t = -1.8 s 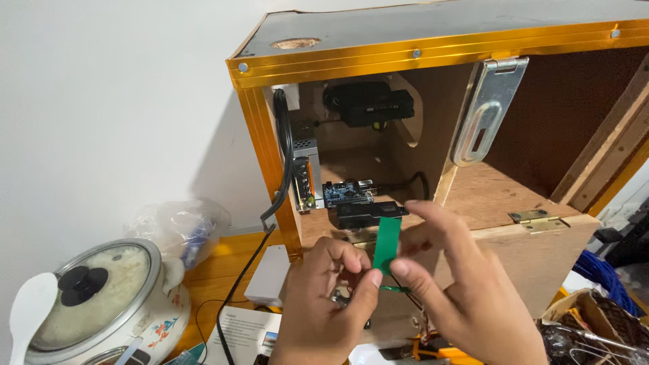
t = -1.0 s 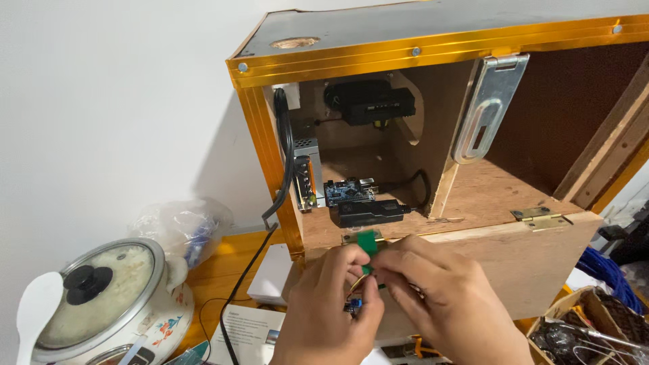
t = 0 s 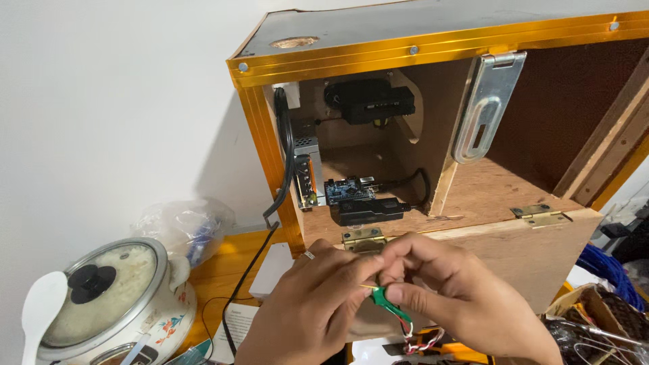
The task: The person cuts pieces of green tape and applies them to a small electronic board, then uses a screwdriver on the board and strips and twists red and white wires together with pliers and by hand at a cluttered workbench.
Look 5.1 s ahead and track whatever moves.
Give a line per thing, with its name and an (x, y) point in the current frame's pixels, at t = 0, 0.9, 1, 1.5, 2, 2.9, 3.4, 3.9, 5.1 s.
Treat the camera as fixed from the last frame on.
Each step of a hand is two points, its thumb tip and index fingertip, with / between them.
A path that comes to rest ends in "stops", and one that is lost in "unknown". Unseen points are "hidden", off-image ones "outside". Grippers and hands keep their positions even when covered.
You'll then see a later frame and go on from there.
green tape strip: (381, 298) (387, 282) (385, 278) (393, 274) (392, 278) (402, 282) (393, 306) (384, 300) (373, 265)
small circuit board with wires: hidden hidden hidden (347, 301) (348, 305) (349, 311) (348, 320) (349, 321) hidden
left hand: (363, 298)/(373, 265) (377, 287)/(369, 280) (373, 286)/(367, 279) (374, 291)/(366, 280) (374, 282)/(362, 277) (372, 304)/(365, 310) (369, 302)/(366, 302) (367, 303)/(364, 304) (366, 293)/(360, 294)
right hand: (389, 291)/(382, 278) (386, 296)/(385, 261) (385, 289)/(387, 263) (388, 283)/(387, 265) (389, 296)/(387, 247) (398, 301)/(398, 281) (396, 318)/(393, 284) (400, 318)/(396, 303) (387, 298)/(385, 278)

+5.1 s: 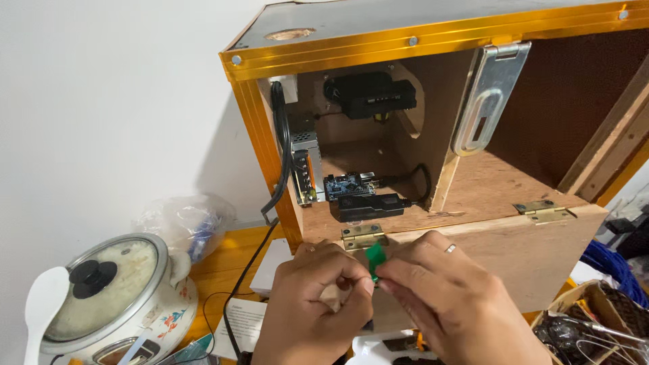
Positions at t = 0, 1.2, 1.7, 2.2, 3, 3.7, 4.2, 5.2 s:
green tape strip: (375, 260) (380, 290) (379, 281) (376, 273) (387, 271) (382, 250) (374, 244) (379, 292)
small circuit board with wires: hidden (358, 321) (383, 316) (331, 302) (358, 322) (354, 300) hidden hidden
left hand: (368, 288)/(362, 289) (368, 292)/(366, 282) (373, 301)/(372, 269) (367, 284)/(357, 253) (374, 284)/(368, 286) (371, 275)/(360, 271) (362, 270)/(357, 276) (360, 299)/(377, 272)
right hand: (389, 294)/(387, 273) (386, 288)/(389, 280) (383, 292)/(381, 268) (386, 283)/(387, 270) (387, 292)/(386, 255) (397, 271)/(403, 242) (386, 279)/(389, 258) (387, 281)/(383, 290)

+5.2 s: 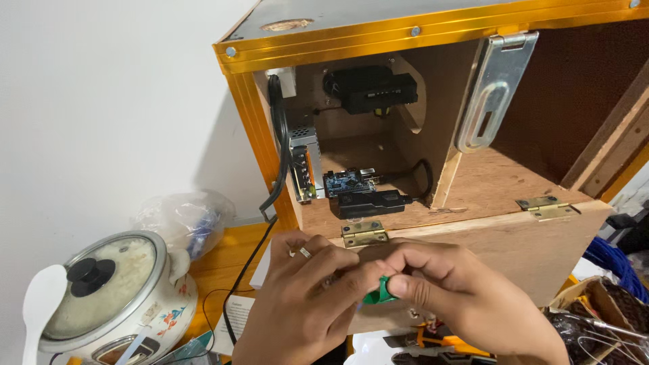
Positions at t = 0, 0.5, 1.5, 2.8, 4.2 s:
green tape strip: (380, 292) (375, 281) (384, 280) (383, 289) (399, 277)
small circuit board with wires: hidden (361, 326) (363, 335) (338, 313) hidden
left hand: (360, 299)/(378, 272) (361, 280)/(359, 277) (365, 280)/(361, 287) (379, 297)/(368, 292) (368, 294)/(379, 262)
right hand: (388, 281)/(384, 289) (382, 303)/(394, 281) (389, 295)/(391, 278) (402, 294)/(391, 290) (400, 260)/(393, 270)

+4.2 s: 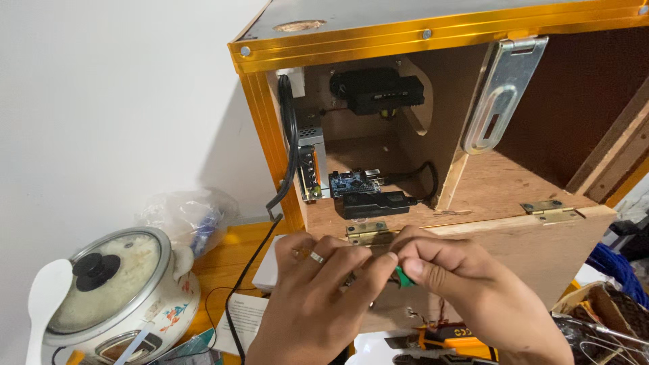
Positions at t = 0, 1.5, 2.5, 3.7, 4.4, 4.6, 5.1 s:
green tape strip: (403, 276) (400, 270) (392, 276) (436, 350) (392, 343) (396, 339) (401, 350)
small circuit board with wires: hidden hidden (365, 312) (407, 364) outside outside (364, 363)
left hand: (372, 293)/(383, 260) (378, 298)/(382, 279) (388, 286)/(378, 277) outside/(426, 334) (368, 352)/(377, 346) (366, 349)/(383, 352) outside/(386, 356)
right hand: (403, 259)/(397, 269) (399, 270)/(393, 271) (399, 276)/(405, 267) (449, 351)/(447, 343) outside outside outside

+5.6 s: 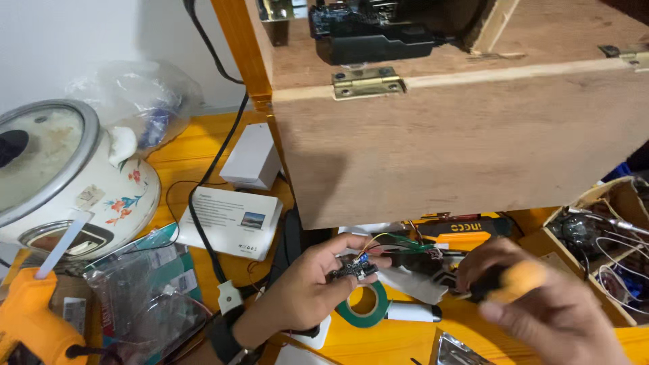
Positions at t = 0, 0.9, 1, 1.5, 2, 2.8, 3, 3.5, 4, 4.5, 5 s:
small circuit board with wires: (354, 268) (387, 292) (388, 289) (381, 277) (394, 250) (391, 252) (391, 255) (388, 256) (388, 258) (389, 260) (380, 262)
black and orange screwdriver: (499, 284) (446, 223) (443, 222) (443, 201) (459, 187) (480, 176) (476, 179) (477, 186) (484, 197) (491, 206) (487, 194)
left hand: (357, 279)/(377, 251) (395, 303)/(410, 291) (398, 306)/(411, 285) (393, 297)/(398, 270) (418, 267)/(416, 248) (410, 266)/(403, 234) (409, 271)/(405, 241) (406, 272)/(399, 242) (407, 272)/(401, 241) (407, 276)/(407, 242) (397, 274)/(397, 239)
right hand: (477, 308)/(475, 290) (446, 266)/(447, 178) (439, 265)/(432, 185) (435, 249)/(442, 166) (449, 222)/(468, 141) (463, 215)/(500, 130) (462, 217)/(497, 136) (452, 219)/(501, 141) (483, 220)/(511, 168) (501, 223)/(503, 181) (502, 210)/(513, 178)

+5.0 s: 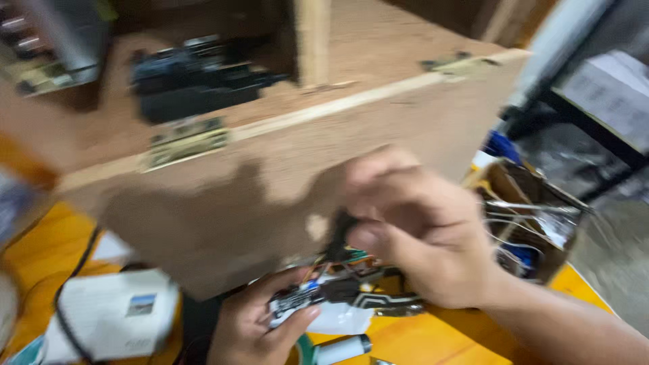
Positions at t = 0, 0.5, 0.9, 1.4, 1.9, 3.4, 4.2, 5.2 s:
small circuit board with wires: (295, 301) (296, 300) (304, 295) (314, 293) (315, 296) (311, 297) (317, 261) hidden
black and orange screwdriver: (340, 233) (322, 236) (340, 219) (336, 232) (344, 244) (388, 242) (344, 243) (272, 316)
left hand: (314, 309)/(309, 271) (311, 313)/(311, 278) (312, 318)/(310, 284) (317, 318)/(311, 286) (310, 325)/(306, 286) (301, 335)/(299, 297) outside outside
right hand: (367, 238)/(366, 207) (342, 255)/(326, 208) (345, 255)/(365, 186) (347, 266)/(352, 197) (361, 260)/(358, 209) (381, 234)/(376, 199) (320, 256)/(309, 247) (299, 320)/(263, 313)

